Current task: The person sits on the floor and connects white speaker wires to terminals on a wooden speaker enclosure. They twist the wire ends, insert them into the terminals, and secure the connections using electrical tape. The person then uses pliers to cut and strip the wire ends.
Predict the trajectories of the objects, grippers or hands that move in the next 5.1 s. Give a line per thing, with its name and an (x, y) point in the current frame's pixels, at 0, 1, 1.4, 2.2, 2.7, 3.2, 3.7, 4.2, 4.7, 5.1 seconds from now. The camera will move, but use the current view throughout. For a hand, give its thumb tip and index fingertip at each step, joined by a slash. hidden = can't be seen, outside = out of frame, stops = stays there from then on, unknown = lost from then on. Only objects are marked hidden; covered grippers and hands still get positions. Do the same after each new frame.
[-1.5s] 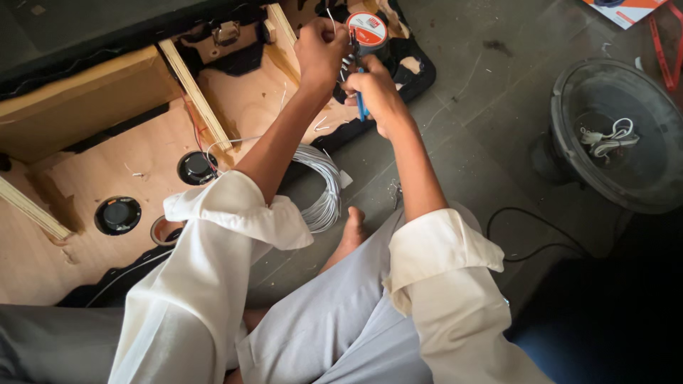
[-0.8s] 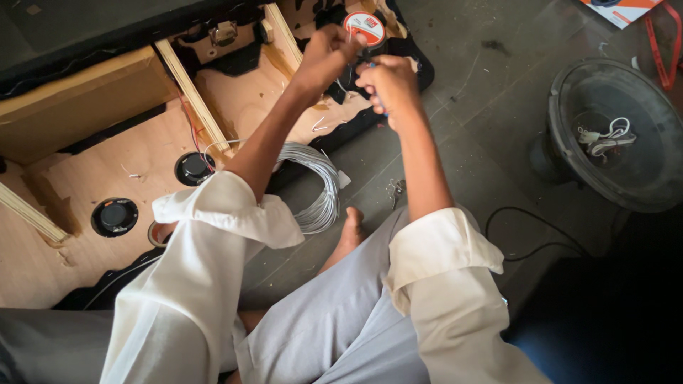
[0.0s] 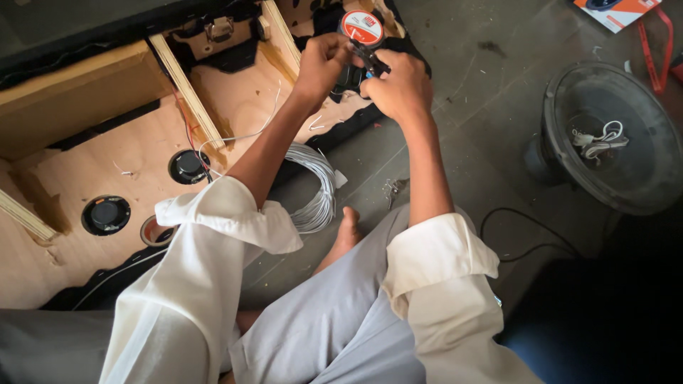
red and blue handled pliers: (370, 66) (435, 60) (365, 138) stops
thin white speaker wire: (254, 133) (255, 135) (274, 128) (237, 130) (238, 124) (237, 125) (233, 124) (234, 124) (232, 123) (230, 120)
left hand: (349, 44)/(358, 49) (365, 52)/(351, 56) (305, 48)/(309, 49) (296, 76)/(299, 72) (295, 66)/(301, 67) (297, 66)/(305, 64) (295, 65)/(297, 64) (294, 63)/(296, 62) (291, 60)/(292, 62) (314, 82)/(318, 84)
right hand: (368, 92)/(375, 71) (409, 51)/(412, 50) (336, 80)/(349, 59) (321, 72)/(317, 67) (311, 68)/(310, 66) (314, 63)/(316, 61) (310, 66)/(310, 63) (308, 65)/(309, 64) (309, 82)/(300, 73) (323, 77)/(314, 67)

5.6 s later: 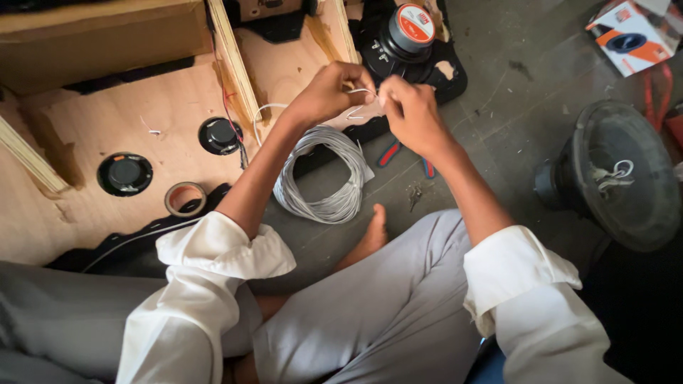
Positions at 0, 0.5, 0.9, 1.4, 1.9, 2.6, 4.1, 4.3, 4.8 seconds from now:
thin white speaker wire: (273, 105) (274, 104) (279, 106) (278, 106) (283, 105) (281, 105) (288, 105) stops
left hand: (375, 98)/(374, 94) (371, 91)/(373, 90) (366, 75)/(368, 76) (370, 77)/(371, 80) (372, 79)/(375, 79) (372, 77)/(375, 79) (375, 81)/(378, 82) stops
right hand: (383, 94)/(385, 95) (380, 91)/(379, 99) (382, 91)/(389, 81) (387, 78)/(385, 83) (385, 78)/(381, 82) (386, 80)/(384, 89) (389, 81)/(389, 86) (381, 87)/(384, 91) (389, 78)/(386, 88)

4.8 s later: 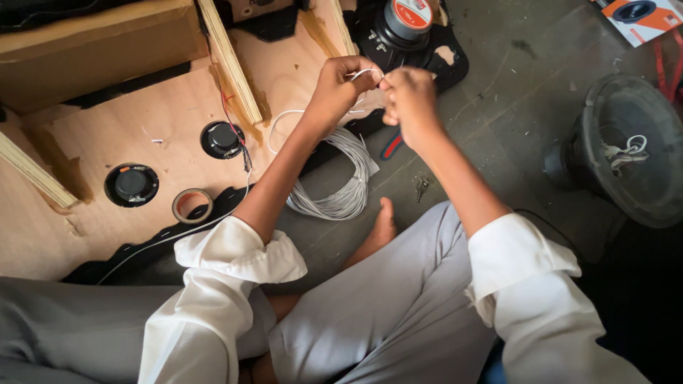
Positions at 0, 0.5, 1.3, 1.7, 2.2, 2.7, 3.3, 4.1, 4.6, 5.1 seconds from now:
left hand: (376, 76)/(380, 79) (375, 77)/(378, 81) (376, 82)/(378, 83) (373, 76)/(377, 79) (374, 74)/(376, 73) (357, 72)/(361, 71) (348, 58)/(349, 59) (368, 65)/(352, 63) (371, 65)/(360, 65) (376, 66)/(360, 49)
right hand: (389, 75)/(386, 85) (383, 80)/(392, 83) (390, 77)/(388, 84) (386, 77)/(391, 76) (392, 78)/(396, 79) (381, 84)/(378, 85) (373, 81)/(376, 80) (380, 67)/(379, 66) (383, 66)/(382, 64) (390, 56)/(384, 56)

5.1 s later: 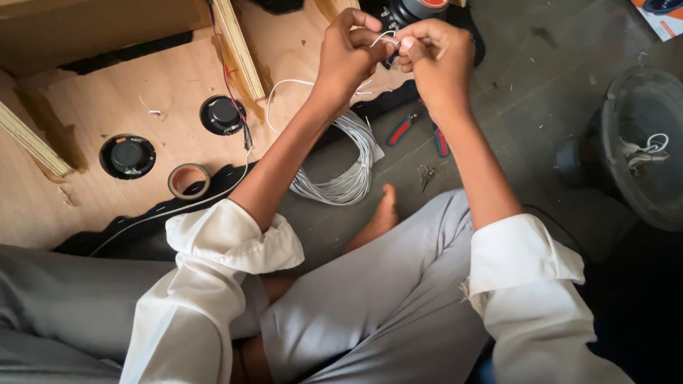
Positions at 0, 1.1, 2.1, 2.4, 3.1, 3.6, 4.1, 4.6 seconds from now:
left hand: (388, 46)/(373, 27) (385, 48)/(366, 21) (384, 50)/(364, 13) (386, 45)/(359, 8) (389, 47)/(359, 7) (385, 47)/(356, 9) stops
right hand: (404, 37)/(399, 36) (395, 55)/(397, 50) (394, 62)/(396, 61) (411, 62)/(405, 45) (402, 47)/(409, 47) (406, 66)/(404, 56) (407, 54)/(400, 63) (394, 58)/(397, 63)

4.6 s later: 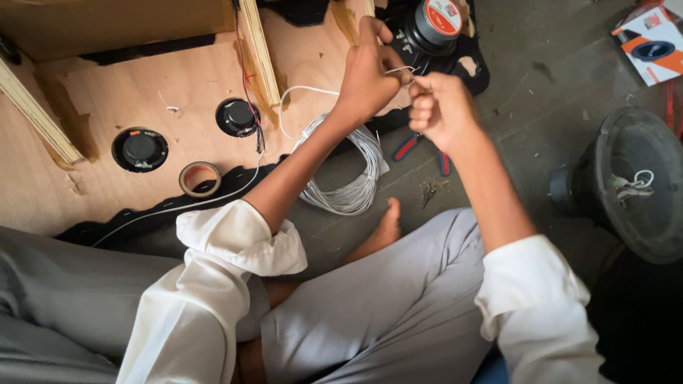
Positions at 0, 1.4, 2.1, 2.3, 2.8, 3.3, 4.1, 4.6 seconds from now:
left hand: (403, 71)/(384, 34) (407, 70)/(389, 34) (406, 66)/(384, 31) (405, 62)/(381, 28) (410, 68)/(388, 33) (408, 69)/(399, 41) (383, 131)/(386, 127) (380, 123)/(385, 120)
right hand: (412, 79)/(414, 84) (423, 77)/(415, 88) (425, 77)/(419, 83) (425, 77)/(428, 66) (423, 69)/(429, 68) (424, 77)/(419, 87) (389, 133)/(409, 137) (399, 122)/(392, 135)

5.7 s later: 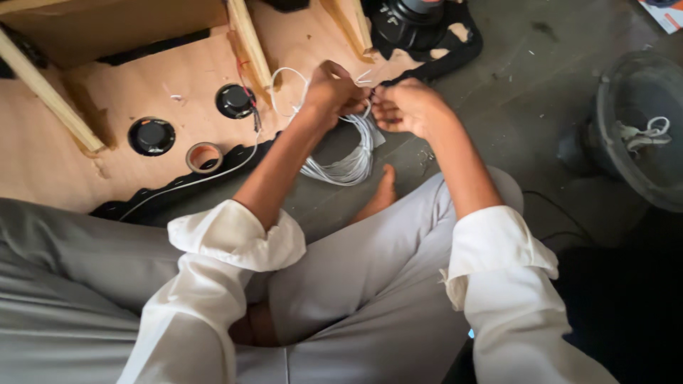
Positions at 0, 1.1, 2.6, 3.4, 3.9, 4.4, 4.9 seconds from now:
thin white speaker wire: (292, 70) (292, 80) (288, 103) (284, 101) stops
roll of black electrical tape: (204, 158) (204, 158) (202, 168) (375, 89) (383, 92) (421, 78) (399, 84)
left hand: (361, 83)/(347, 76) (359, 75)/(365, 29) (216, 147)/(211, 138) (373, 93)/(370, 86) (364, 108)/(356, 99) (370, 105)/(363, 94) (368, 92)/(371, 91)
right hand: (378, 89)/(376, 99) (379, 85)/(376, 91) (442, 76)/(439, 73) (391, 79)/(384, 81) (390, 79)/(390, 89) (429, 70)/(434, 53) (406, 66)/(414, 61)

